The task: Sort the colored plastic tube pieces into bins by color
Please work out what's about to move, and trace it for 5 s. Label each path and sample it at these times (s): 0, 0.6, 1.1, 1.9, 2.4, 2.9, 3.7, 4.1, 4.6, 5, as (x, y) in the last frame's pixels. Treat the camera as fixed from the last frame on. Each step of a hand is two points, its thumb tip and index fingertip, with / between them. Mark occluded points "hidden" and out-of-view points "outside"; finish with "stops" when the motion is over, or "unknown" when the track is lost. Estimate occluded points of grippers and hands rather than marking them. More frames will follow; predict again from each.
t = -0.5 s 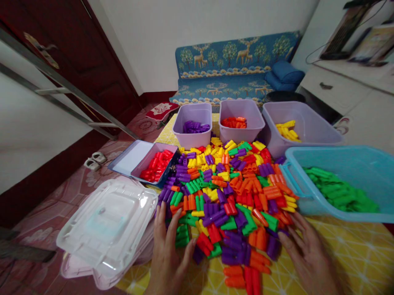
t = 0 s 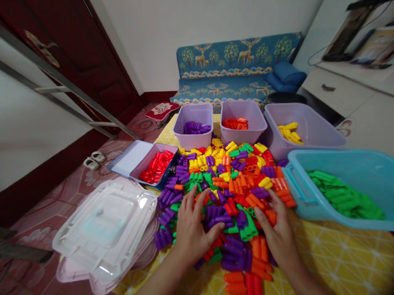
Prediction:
pile of mixed-color tube pieces: (225, 199) (226, 203) (226, 202) (226, 189) (229, 185) (227, 190) (229, 189) (232, 191) stops
left hand: (219, 222)/(208, 192) (244, 204)/(230, 160) (207, 276)/(210, 231) (207, 198)/(203, 184) (182, 197)/(179, 185) (214, 203)/(212, 184) (190, 193)/(183, 177) (197, 181)/(199, 174) (202, 185)/(204, 178) (202, 181)/(205, 176)
right hand: (259, 208)/(269, 190) (237, 179)/(243, 155) (264, 290)/(279, 248) (240, 189)/(243, 175) (182, 185)/(173, 175) (202, 186)/(197, 180) (215, 218)/(210, 194) (185, 264)/(180, 252) (172, 251)/(168, 246) (186, 234)/(185, 229)

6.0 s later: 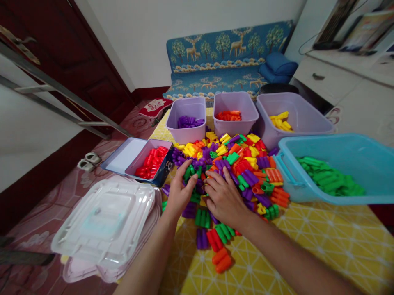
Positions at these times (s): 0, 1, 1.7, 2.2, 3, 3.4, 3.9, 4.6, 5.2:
pile of mixed-color tube pieces: (229, 176) (230, 176) (230, 176) (231, 179) (229, 179) (229, 179) (228, 181) (230, 175) (228, 187)
handful of purple tube pieces: (179, 157) (182, 157) (185, 161) (225, 151) (222, 156) (222, 156) (222, 156) hidden hidden
left hand: (196, 175)/(191, 160) (194, 162)/(185, 152) (194, 162)/(189, 154) (229, 158)/(228, 139) (185, 192)/(177, 179) (196, 172)/(192, 161) (199, 205)/(185, 179) (215, 205)/(221, 184) (223, 162)/(223, 151)
right hand: (207, 197)/(203, 191) (203, 197)/(202, 192) (202, 198)/(200, 192) (203, 200)/(201, 192) (206, 193)/(202, 188) (209, 190)/(202, 183) (242, 193)/(237, 177) (234, 212)/(227, 192) (226, 158)/(223, 146)

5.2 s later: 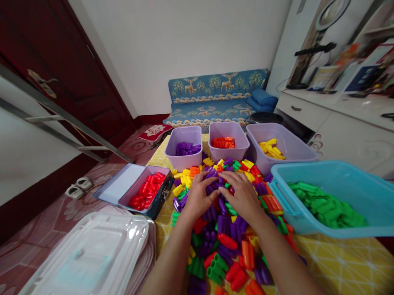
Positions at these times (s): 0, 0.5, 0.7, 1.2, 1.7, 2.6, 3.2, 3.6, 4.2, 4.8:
orange tube piece: hidden hidden hidden (220, 170) (216, 177) hidden hidden hidden hidden hidden
orange tube block: hidden hidden hidden hidden hidden hidden (226, 189) (227, 184) (220, 187) (230, 143)
green tube piece: hidden hidden hidden hidden hidden hidden (222, 189) (216, 186) (204, 188) (207, 187)
left hand: (220, 191)/(219, 179) (216, 190)/(219, 186) (215, 185)/(215, 192) (187, 180)/(201, 181) (199, 184)/(203, 183) (199, 184)/(203, 183) (202, 186)/(205, 184) (202, 186)/(205, 184) (208, 191)/(207, 188) (205, 187)/(206, 185)
right hand: (223, 186)/(219, 174) (228, 180)/(224, 175) (229, 180)/(226, 171) (223, 178)/(218, 175) (218, 180)/(221, 172) (233, 175)/(230, 169) (225, 183)/(224, 180) (226, 181)/(225, 179) (218, 183)/(219, 183) (245, 167)/(248, 152)

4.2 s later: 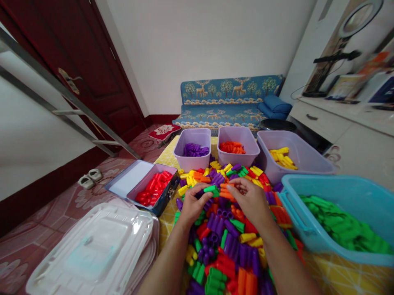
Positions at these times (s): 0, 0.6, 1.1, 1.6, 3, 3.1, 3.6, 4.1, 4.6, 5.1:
orange tube block: (227, 192) (241, 148) hidden hidden hidden hidden hidden hidden hidden hidden
green tube piece: (211, 191) (213, 190) (209, 209) (209, 209) hidden hidden hidden hidden hidden hidden
purple tube piece: hidden (218, 181) (215, 187) (218, 194) hidden hidden hidden hidden hidden hidden
orange tube piece: (199, 176) (199, 176) (199, 176) (199, 176) (201, 175) (209, 175) (219, 190) (219, 186) (221, 183) (211, 188)
orange tube piece: hidden hidden hidden hidden hidden hidden (226, 188) (239, 178) (227, 190) (239, 222)
left hand: (214, 194)/(214, 191) (211, 190)/(212, 188) (210, 190)/(211, 202) (216, 195)/(215, 186) (205, 181)/(209, 178) (208, 179)/(211, 173) (231, 195)/(228, 190) (226, 191)/(222, 180) (231, 192)/(227, 177) (219, 186)/(216, 184)
right hand: (226, 187)/(226, 187) (256, 173)/(259, 159) (215, 194)/(215, 181) (223, 193)/(226, 187) (231, 186)/(229, 183) (230, 186)/(228, 184) (229, 183)/(227, 185) (246, 175)/(243, 178) (227, 188)/(229, 180) (235, 214)/(232, 214)

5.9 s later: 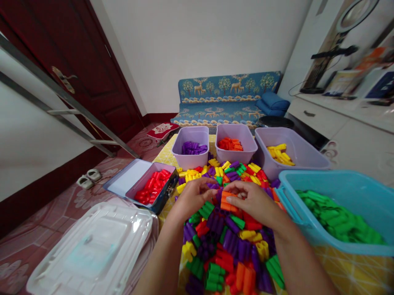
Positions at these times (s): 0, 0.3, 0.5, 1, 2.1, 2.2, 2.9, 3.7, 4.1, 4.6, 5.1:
orange tube piece: (229, 197) (237, 156) hidden hidden hidden hidden hidden hidden hidden hidden hidden
orange tube piece: (229, 206) (244, 157) hidden hidden hidden hidden hidden hidden hidden hidden hidden
red tube piece: hidden hidden hidden (232, 193) (227, 183) (227, 183) (200, 166) hidden hidden hidden hidden
orange tube block: hidden hidden hidden hidden hidden hidden hidden (217, 193) (218, 194) (224, 194) (229, 142)
left hand: (219, 192)/(218, 183) (215, 188)/(215, 183) (226, 199)/(227, 187) (221, 199)/(223, 199) (213, 183)/(216, 176) (213, 183)/(216, 176) (199, 172)/(199, 170) (212, 199)/(220, 182) (214, 194)/(220, 180) (216, 188)/(218, 180) (215, 189)/(218, 185)
right hand: (227, 199)/(224, 196) (247, 173)/(249, 160) (242, 181)/(242, 170) (234, 198)/(226, 183) (229, 182)/(229, 176) (229, 182)/(228, 176) (228, 181)/(227, 175) (227, 198)/(215, 182) (223, 197)/(216, 189) (228, 191)/(223, 188) (247, 177)/(246, 168)

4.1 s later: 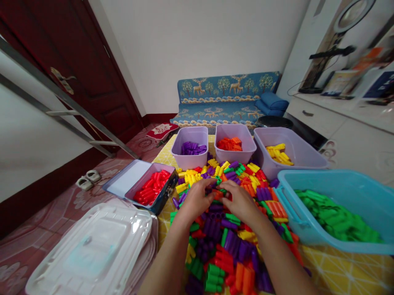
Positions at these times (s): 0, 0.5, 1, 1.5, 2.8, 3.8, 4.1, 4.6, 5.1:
orange tube block: (217, 194) (223, 194) (228, 142) hidden hidden hidden hidden hidden hidden
orange tube piece: hidden hidden hidden hidden (218, 178) (212, 175) (208, 174) (222, 186) (225, 186)
orange tube piece: hidden hidden hidden hidden (220, 186) (219, 185) (232, 210) (229, 192) (229, 193)
left hand: (213, 195)/(219, 180) (215, 189)/(217, 180) (214, 189)/(217, 185) (230, 226)/(228, 188) (220, 188)/(222, 183) (218, 181)/(218, 176) (214, 179)/(212, 180) (224, 190)/(221, 199) (212, 178)/(214, 188)
right hand: (222, 197)/(215, 189) (227, 192)/(222, 188) (246, 177)/(245, 168) (239, 199)/(237, 179) (224, 180)/(220, 181) (219, 186)/(223, 181) (231, 202)/(229, 199) (231, 182)/(229, 178) (228, 188)/(227, 180)

